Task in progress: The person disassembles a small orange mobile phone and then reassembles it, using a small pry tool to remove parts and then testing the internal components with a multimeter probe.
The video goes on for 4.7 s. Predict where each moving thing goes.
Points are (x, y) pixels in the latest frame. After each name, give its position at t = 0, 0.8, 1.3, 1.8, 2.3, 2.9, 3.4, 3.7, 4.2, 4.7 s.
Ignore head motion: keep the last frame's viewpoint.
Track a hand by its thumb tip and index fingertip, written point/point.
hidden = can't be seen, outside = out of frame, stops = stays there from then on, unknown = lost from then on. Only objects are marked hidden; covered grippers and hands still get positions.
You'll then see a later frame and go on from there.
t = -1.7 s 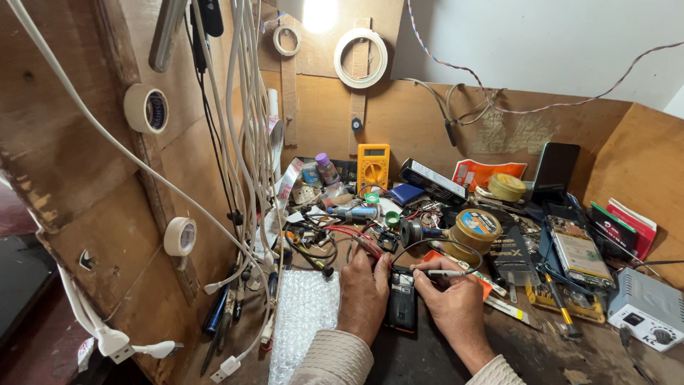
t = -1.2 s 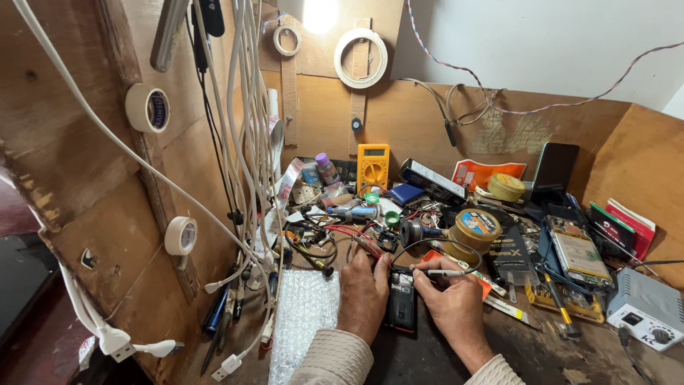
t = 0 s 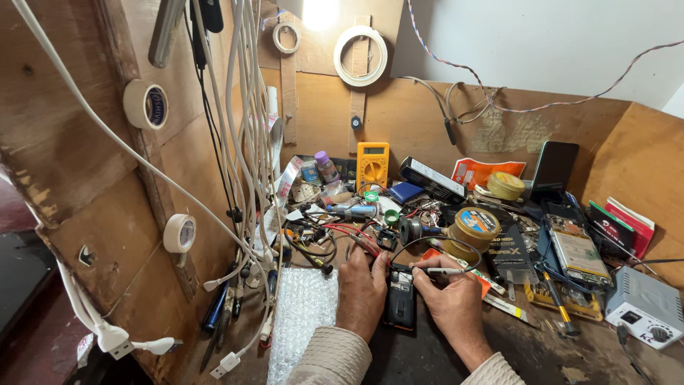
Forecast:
red multimeter probe: (368, 245) (369, 244) (368, 244) (362, 244) (420, 238) (454, 239) (438, 245) (435, 242) (435, 245) (447, 242)
black multimeter probe: (441, 271) (441, 270) (440, 271) (450, 264) (385, 247) (381, 260) (367, 257) (376, 248) (377, 249) (365, 240)
left hand: (384, 253)/(380, 255) (385, 252)/(379, 255) (383, 252)/(378, 256) (381, 246)/(380, 243) (406, 260)/(393, 247) (379, 241)/(385, 248) (379, 250)/(372, 253) (385, 257)/(379, 261) (387, 255)/(381, 258) (383, 253)/(382, 250)
right hand: (414, 271)/(413, 270) (414, 271)/(414, 270) (413, 271)/(413, 270) (422, 260)/(419, 257) (418, 265)/(409, 256) (444, 248)/(434, 253) (428, 259)/(427, 270) (424, 261)/(422, 273) (424, 261)/(423, 273) (432, 257)/(429, 264)

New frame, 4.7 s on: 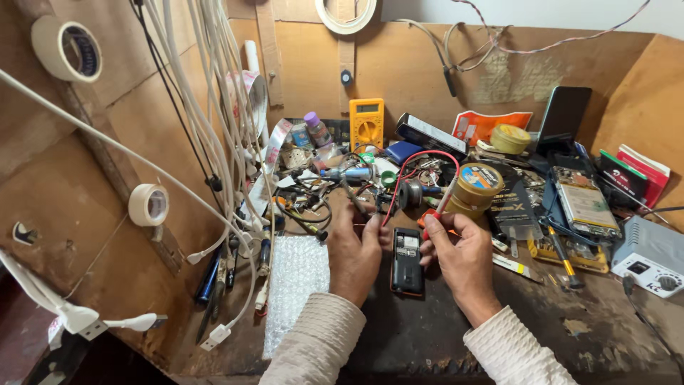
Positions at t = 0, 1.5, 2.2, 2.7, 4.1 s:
red multimeter probe: (444, 201) (441, 225) stops
right hand: (428, 218)/(425, 225) (411, 228)/(417, 228) (407, 229)/(413, 231) stops

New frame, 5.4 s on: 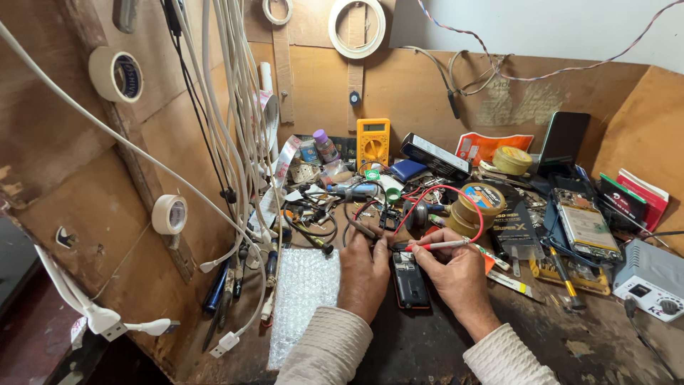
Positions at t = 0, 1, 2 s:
red multimeter probe: (441, 245) (433, 248) (428, 252)

